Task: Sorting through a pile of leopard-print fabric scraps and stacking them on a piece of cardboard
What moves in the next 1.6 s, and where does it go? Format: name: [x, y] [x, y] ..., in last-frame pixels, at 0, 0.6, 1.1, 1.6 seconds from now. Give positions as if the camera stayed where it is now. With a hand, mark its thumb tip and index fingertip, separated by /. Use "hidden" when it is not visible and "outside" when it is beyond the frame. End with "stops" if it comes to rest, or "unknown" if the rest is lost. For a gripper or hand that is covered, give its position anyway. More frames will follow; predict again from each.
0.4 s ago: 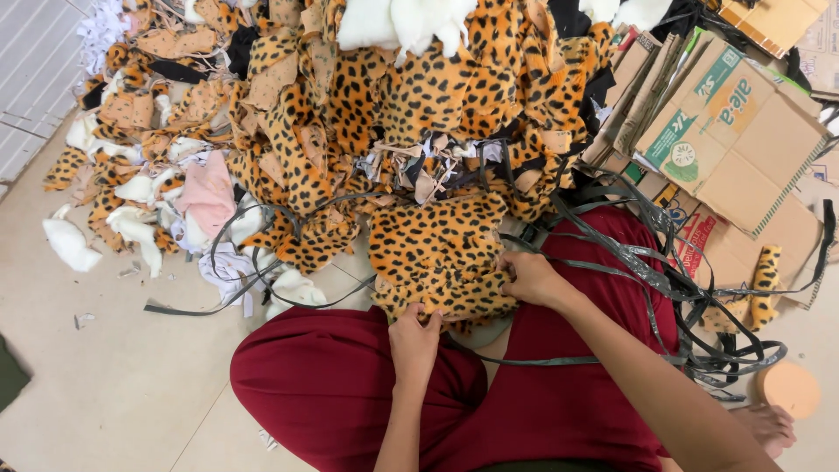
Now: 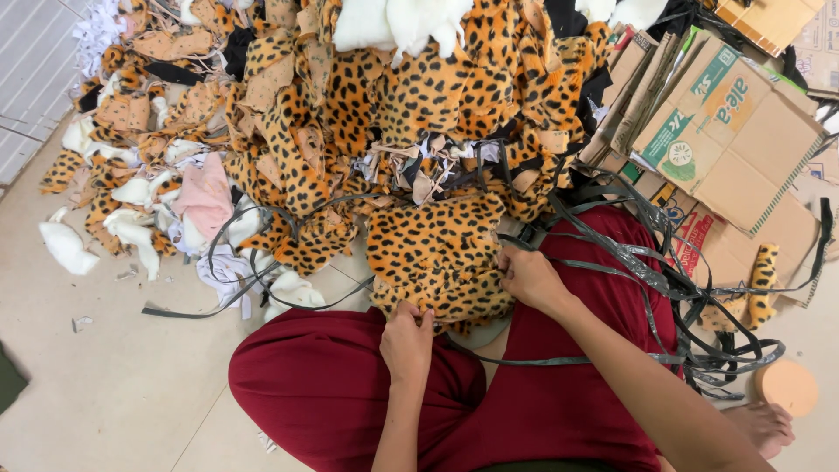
left hand: [429, 314]/[417, 318] [435, 273]/[422, 245] [371, 289]/[358, 276] [382, 297]/[378, 284]
right hand: [504, 282]/[502, 269] [445, 262]/[440, 233] [503, 258]/[500, 233] [507, 266]/[502, 245]

